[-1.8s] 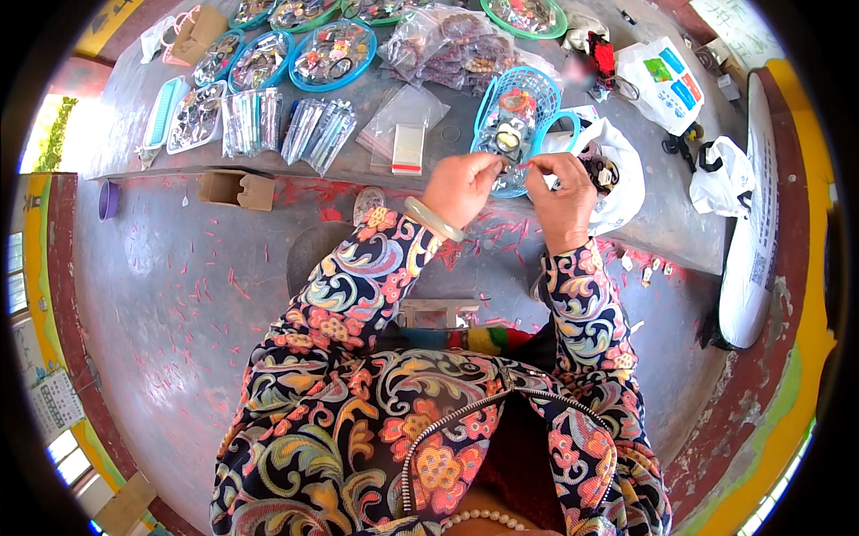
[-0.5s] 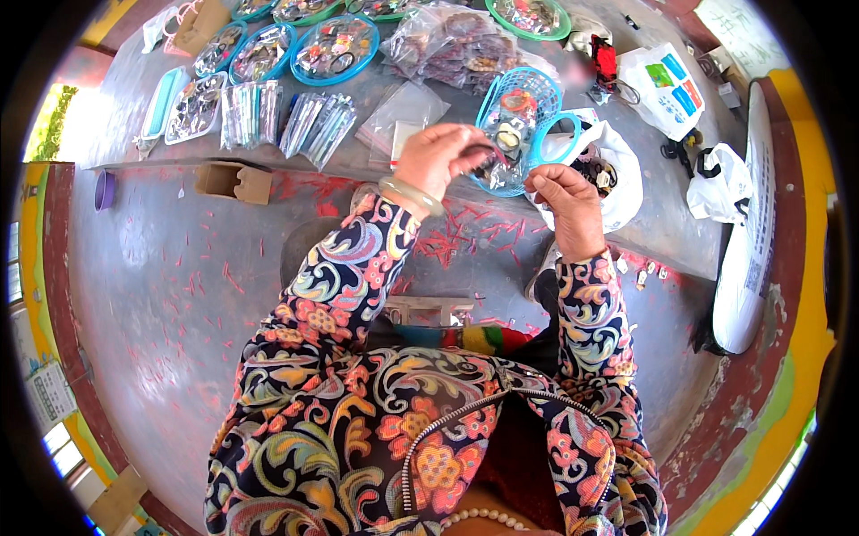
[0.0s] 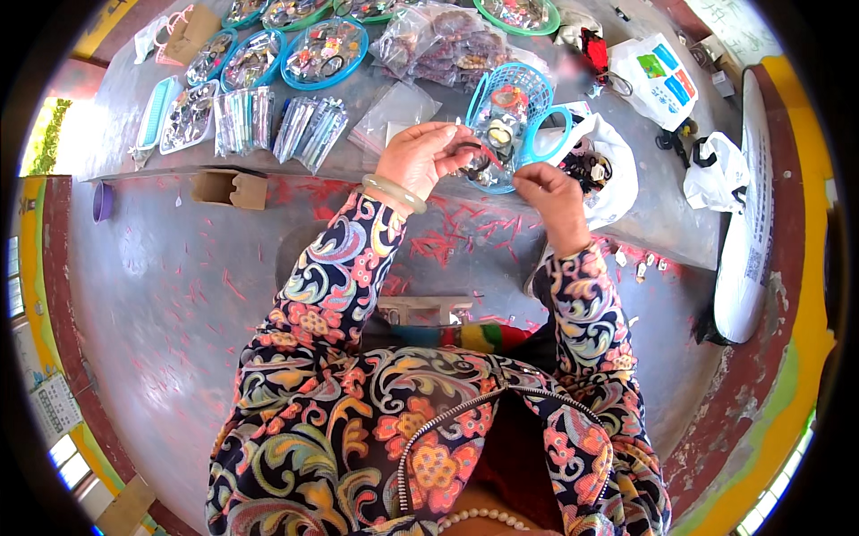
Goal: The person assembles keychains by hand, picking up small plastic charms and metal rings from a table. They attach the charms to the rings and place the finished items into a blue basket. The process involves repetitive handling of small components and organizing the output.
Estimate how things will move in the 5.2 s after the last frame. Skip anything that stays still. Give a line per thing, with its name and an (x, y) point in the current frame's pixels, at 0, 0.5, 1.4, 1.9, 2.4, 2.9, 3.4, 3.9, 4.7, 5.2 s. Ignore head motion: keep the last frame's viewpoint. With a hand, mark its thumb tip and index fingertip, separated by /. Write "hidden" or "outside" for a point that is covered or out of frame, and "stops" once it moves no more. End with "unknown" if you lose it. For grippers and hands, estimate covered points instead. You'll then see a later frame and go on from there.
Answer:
black elastic ring with small charm: (471, 155) (477, 158) (448, 128) (451, 138) (457, 140) (472, 162) (490, 163) (504, 179) stops
small clear plastic bag: (481, 157) (484, 157) (444, 140) (448, 147) (450, 148) (468, 167) (497, 160) (502, 170) stops
left hand: (445, 127)/(462, 130) (449, 128)/(467, 130) (419, 108)/(435, 105) (427, 112)/(443, 111) (430, 117)/(445, 118) (451, 132)/(466, 136) (472, 138)/(487, 138) (489, 154)/(499, 153) (479, 155)/(499, 151) (487, 150)/(501, 153)
right hand: (508, 190)/(506, 183) (517, 178)/(513, 176) (485, 231)/(478, 220) (521, 216)/(508, 198) (627, 287)/(626, 274) (649, 282)/(644, 278) (508, 162)/(506, 151) (516, 162)/(514, 155) (526, 169)/(519, 161) (520, 173)/(515, 168)

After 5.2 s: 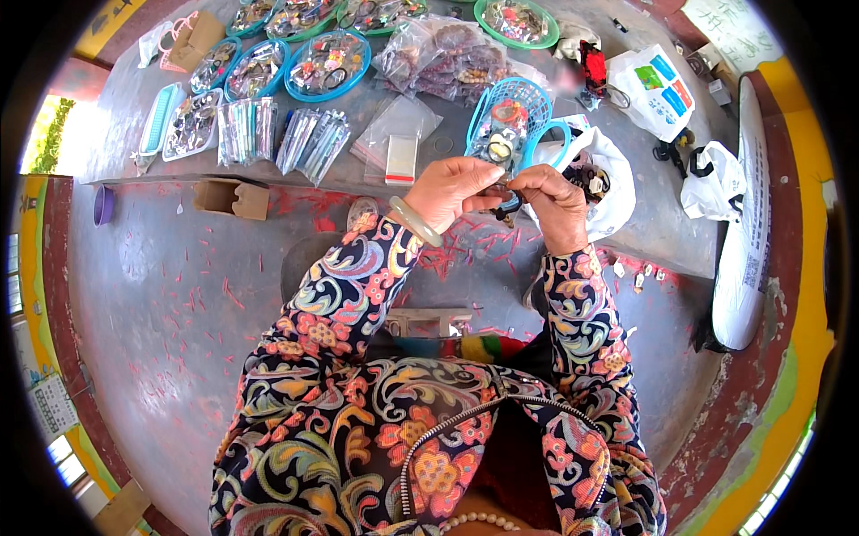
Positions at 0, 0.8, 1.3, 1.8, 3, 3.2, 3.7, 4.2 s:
black elastic ring with small charm: (505, 201) (500, 197) (499, 197) (498, 206) (504, 176) (509, 180) (512, 189) (515, 187)
left hand: (488, 168)/(502, 170) (491, 174)/(499, 174) (489, 170)/(498, 175) (492, 174)/(498, 182) (485, 172)/(491, 174) (487, 175)/(492, 177) (490, 186)/(494, 190) (491, 182)/(495, 186)
right hand: (520, 190)/(515, 185) (511, 181)/(509, 176) (521, 176)/(515, 178) (507, 187)/(507, 189) (531, 172)/(528, 177) (523, 172)/(520, 173) (516, 179)/(514, 178) (522, 174)/(518, 177)

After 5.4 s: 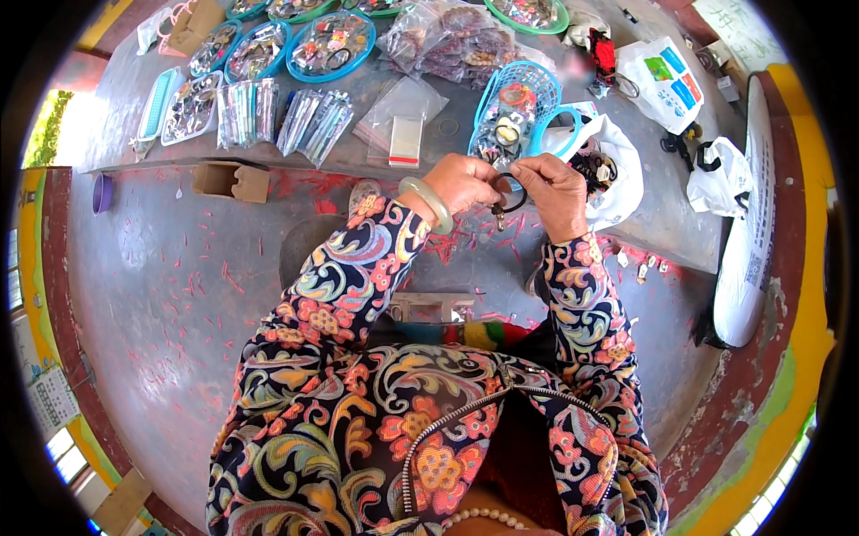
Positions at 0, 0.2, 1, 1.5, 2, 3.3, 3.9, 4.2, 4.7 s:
black elastic ring with small charm: (507, 193) (508, 190) (491, 168) (474, 148) (494, 138) (493, 135) (490, 138) (487, 141) (493, 150)
small clear plastic bag: (498, 174) (496, 174) (487, 159) (468, 147) (492, 135) (492, 133) (490, 138) (489, 140) (496, 147)
left hand: (500, 196)/(505, 191) (499, 192)/(507, 185) (504, 188)/(509, 180) (489, 161)/(491, 155) (488, 148)/(495, 150) (492, 158)/(495, 158) (490, 159)/(494, 157) (492, 162)/(495, 155) (496, 172)/(499, 163)
right hand: (514, 172)/(516, 167) (519, 164)/(518, 159) (516, 166)/(513, 169) (515, 162)/(508, 164) (526, 159)/(519, 162) (532, 159)/(525, 162) (530, 163)/(522, 167) stops

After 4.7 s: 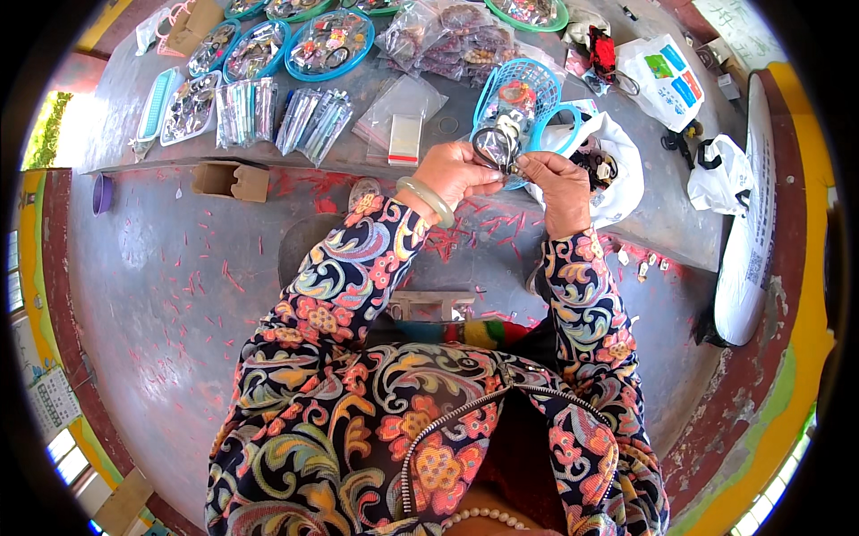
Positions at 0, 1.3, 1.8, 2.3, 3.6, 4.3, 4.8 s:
black elastic ring with small charm: (493, 147) (488, 155) (486, 180) (505, 183) (508, 173) (511, 183) (507, 188)
small clear plastic bag: (495, 145) (492, 155) (487, 179) (505, 176) (506, 168) (510, 177) (508, 180)
left hand: (495, 170)/(499, 161) (485, 136)/(488, 134) (491, 154)/(496, 156) (495, 161)/(500, 157) (486, 148)/(492, 145) (494, 155)/(503, 152) (495, 160)/(501, 159)
right hand: (524, 161)/(523, 158) (514, 174)/(517, 172) (519, 176)/(518, 170) (528, 156)/(526, 154) (524, 154)/(520, 152) (533, 149)/(524, 152) (522, 155)/(515, 148)

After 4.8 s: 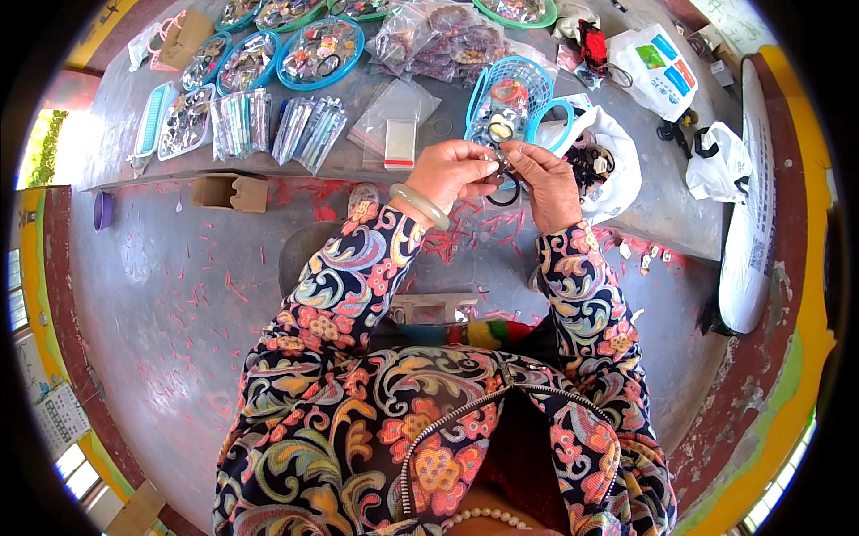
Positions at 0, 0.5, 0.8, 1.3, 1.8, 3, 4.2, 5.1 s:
right hand: (515, 154)/(508, 148) (523, 150)/(519, 142) (524, 148)/(522, 147) (531, 147)/(529, 146) (538, 145)/(535, 145) (520, 150)/(519, 150) (501, 166)/(500, 157) (513, 160)/(512, 151)

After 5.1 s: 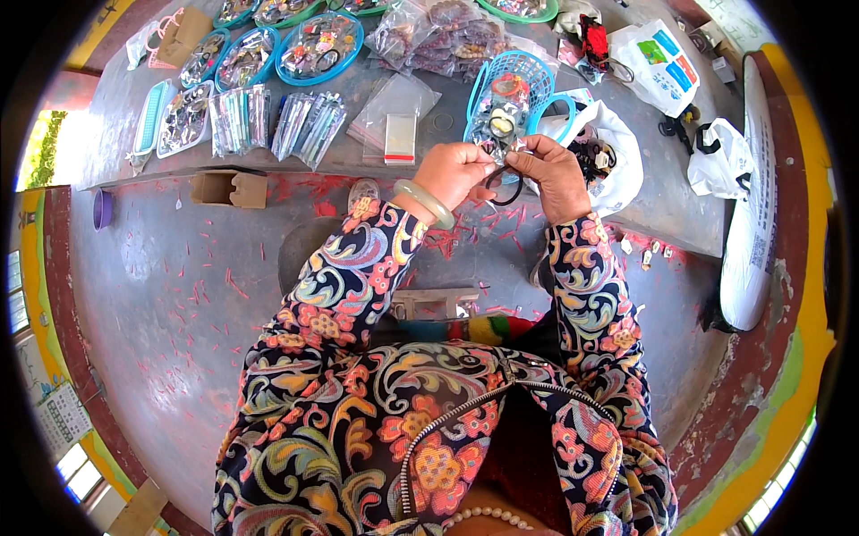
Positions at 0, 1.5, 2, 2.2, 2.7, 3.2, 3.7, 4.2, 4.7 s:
black elastic ring with small charm: (503, 186) (496, 136) (507, 154) (512, 152) (515, 178) (513, 175) (540, 124) (493, 153) (493, 153)
small clear plastic bag: (502, 177) (498, 143) (507, 161) (511, 160) (512, 179) (512, 174) (540, 127) (493, 155) (493, 155)
left hand: (491, 164)/(497, 168) (486, 143)/(493, 148) (499, 160)/(502, 168) (502, 164)/(503, 172) (500, 187)/(495, 187) (497, 183)/(490, 187) (467, 131)/(472, 133) (465, 129)/(474, 134) (371, 99)/(385, 102)
right hand: (515, 155)/(514, 146) (528, 144)/(530, 131) (534, 143)/(528, 140) (537, 141)/(532, 138) (529, 146)/(521, 143) (537, 138)/(525, 137) (541, 138)/(537, 137) (522, 144)/(526, 139) (530, 145)/(525, 141)

